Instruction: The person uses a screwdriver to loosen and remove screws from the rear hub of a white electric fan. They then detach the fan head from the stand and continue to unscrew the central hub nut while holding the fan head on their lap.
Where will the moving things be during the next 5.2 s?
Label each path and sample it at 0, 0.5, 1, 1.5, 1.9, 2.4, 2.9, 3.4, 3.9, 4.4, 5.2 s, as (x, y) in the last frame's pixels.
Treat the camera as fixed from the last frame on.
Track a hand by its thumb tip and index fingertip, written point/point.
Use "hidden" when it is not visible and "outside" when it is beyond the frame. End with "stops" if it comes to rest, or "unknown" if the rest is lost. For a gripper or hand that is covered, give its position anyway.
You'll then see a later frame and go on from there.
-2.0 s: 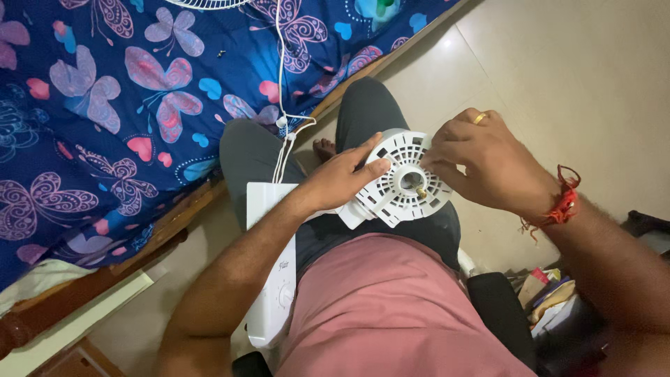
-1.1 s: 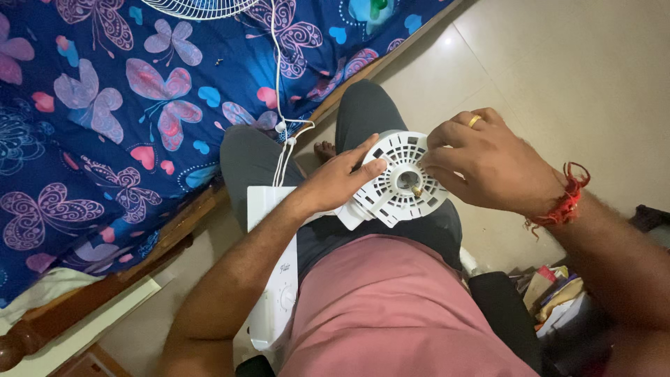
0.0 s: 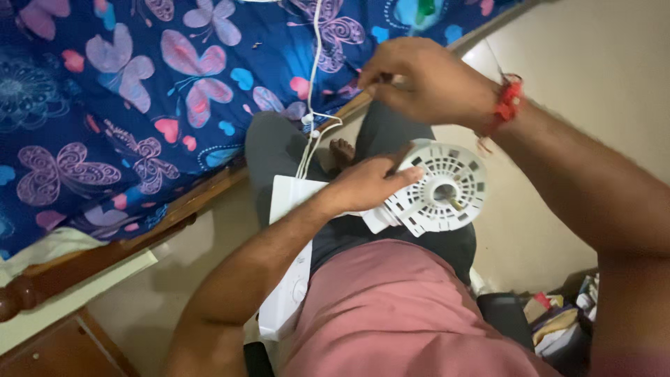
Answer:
white electric fan body: (429, 197) (443, 198) (435, 207) (436, 201) (438, 196) (433, 191) (431, 195) (428, 194) (426, 196) (421, 186) (420, 192)
small metal screw: hidden hidden hidden hidden (301, 55) (345, 107) (400, 130) (447, 151) (451, 166) (439, 156) (440, 164)
left hand: (419, 174)/(401, 168) (435, 177)/(421, 149) (435, 183)/(419, 151) (430, 180)/(416, 150) (427, 171)/(417, 144) (423, 164)/(407, 143) (421, 165)/(411, 157) (419, 166)/(406, 138) (417, 168)/(404, 140) (414, 157)/(414, 137) (415, 167)/(410, 149)
right hand: (376, 93)/(364, 84) (286, 61)/(277, 57) (277, 62)/(266, 52) (285, 56)/(284, 55) (304, 59)/(303, 44) (350, 115)/(345, 102) (402, 144)/(394, 138) (450, 151)/(440, 144) (452, 169)/(447, 158) (445, 164)/(442, 151) (447, 171)/(446, 160)

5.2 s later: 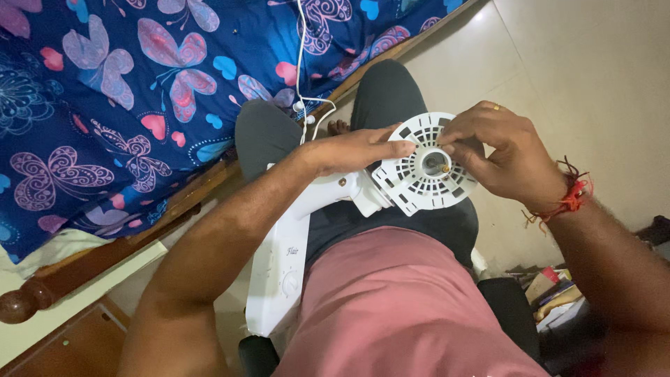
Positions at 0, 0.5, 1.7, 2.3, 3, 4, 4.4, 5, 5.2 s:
white electric fan body: (419, 174) (429, 185) (433, 174) (426, 180) (438, 186) (436, 188) (439, 186) stops
left hand: (412, 149)/(409, 127) (420, 159)/(400, 126) (425, 151)/(400, 120) (418, 160)/(399, 126) (439, 162)/(410, 135) (430, 163)/(404, 132) (433, 161)/(408, 130) stops
right hand: (446, 151)/(444, 141) (448, 155)/(441, 148) (467, 195)/(459, 168) (458, 183)/(450, 180) (471, 186)/(467, 178) (456, 163)/(446, 151) (456, 163)/(449, 149) (456, 160)/(446, 153) (454, 155)/(445, 147)

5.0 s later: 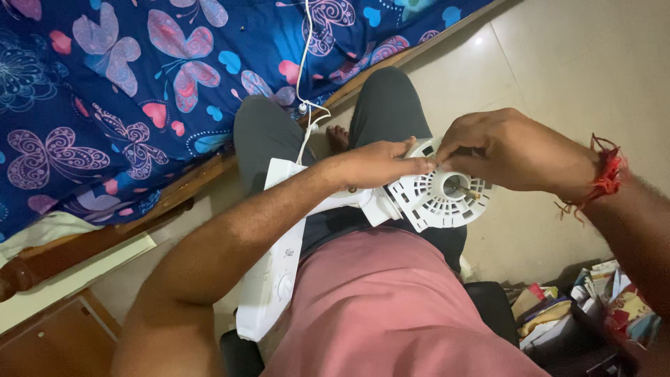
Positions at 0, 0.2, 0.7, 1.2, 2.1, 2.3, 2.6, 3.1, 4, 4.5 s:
left hand: (429, 168)/(406, 139) (428, 164)/(404, 139) (428, 166)/(403, 141) (433, 164)/(408, 140) (433, 165)/(411, 162) (433, 163)/(407, 143) (436, 160)/(421, 162) (443, 151)/(415, 161) (440, 152)/(412, 154) (439, 154)/(407, 156)
right hand: (451, 167)/(442, 160) (449, 162)/(441, 154) (442, 163)/(437, 156) (444, 168)/(435, 159) (444, 168)/(441, 154) (438, 166)/(435, 155) (446, 164)/(437, 152) (458, 156)/(450, 148) (453, 151)/(449, 148) (445, 154)/(446, 142)

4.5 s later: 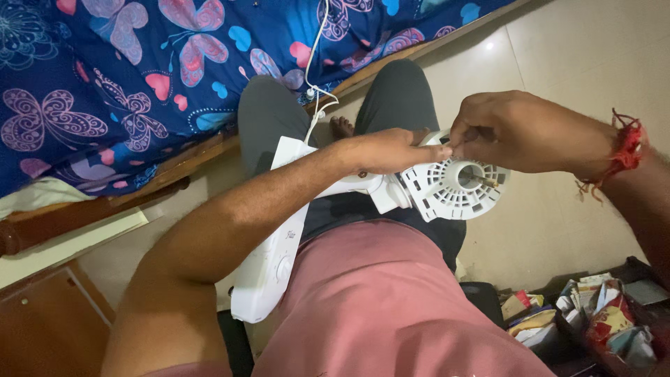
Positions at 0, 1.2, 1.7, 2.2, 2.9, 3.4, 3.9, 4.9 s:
white electric fan body: (446, 185) (436, 191) (434, 194) (429, 190) (427, 170) (430, 173) stops
green-handled screwdriver: hidden outside outside (506, 7) outside (628, 250) (625, 250) (620, 238)
left hand: (447, 155)/(413, 154) (433, 167)/(413, 139) (431, 170)/(413, 141) (428, 168)/(411, 137) (428, 145)/(413, 118) (430, 147)/(415, 120) (433, 148)/(415, 121) (434, 151)/(417, 120)
right hand: (455, 154)/(456, 142) outside outside outside outside outside (667, 337)/outside outside

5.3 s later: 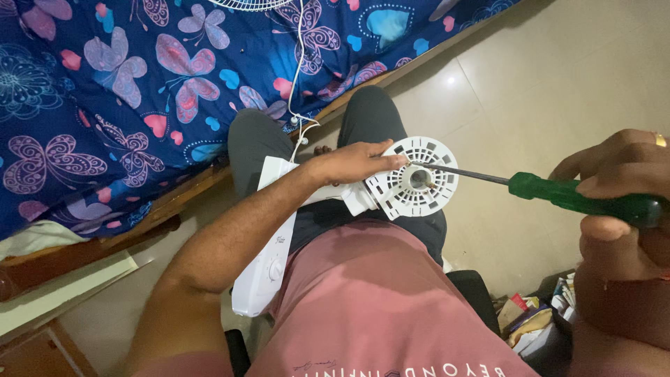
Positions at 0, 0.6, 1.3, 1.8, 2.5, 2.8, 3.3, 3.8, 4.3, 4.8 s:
green-handled screwdriver: (537, 188) (535, 188) (537, 191) (542, 192) (539, 184) (539, 183) (536, 185) (525, 202) (524, 198) (516, 197)
right hand: (576, 223)/(587, 193) (568, 214)/(583, 186) (581, 233)/(586, 203) (597, 240)/(586, 189) (579, 225)/(583, 191) (578, 218)/(581, 174) (573, 213)/(580, 182) (547, 224)/(566, 195) (541, 221)/(561, 188) (524, 217)/(551, 189)

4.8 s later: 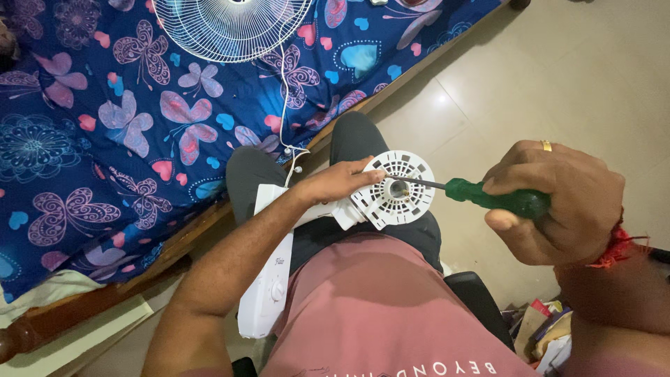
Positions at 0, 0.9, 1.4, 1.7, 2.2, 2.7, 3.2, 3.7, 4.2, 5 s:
white electric fan body: (387, 196) (375, 197) (375, 187) (363, 193) (374, 198) (376, 198) (371, 194) (359, 199) (267, 259) (272, 262)
green-handled screwdriver: (468, 192) (436, 209) (414, 232) (404, 225) (428, 245) (429, 252) (422, 240) (421, 234) (404, 237) (404, 235)
left hand: (382, 173)/(373, 157) (374, 175)/(375, 161) (375, 175)/(369, 156) (374, 180)/(365, 158) (376, 181)/(364, 160) (377, 181)/(367, 161) (377, 178)/(370, 162) (376, 177)/(368, 158) (369, 190)/(383, 172) (366, 200)/(376, 187)
right hand: (476, 207)/(497, 181) (406, 225)/(408, 191) (432, 272)/(404, 269) (410, 289)/(395, 264) (435, 289)/(417, 245) (443, 284)/(423, 248) (439, 257)/(407, 237) (452, 242)/(398, 233) (421, 274)/(379, 239) (411, 273)/(385, 230)

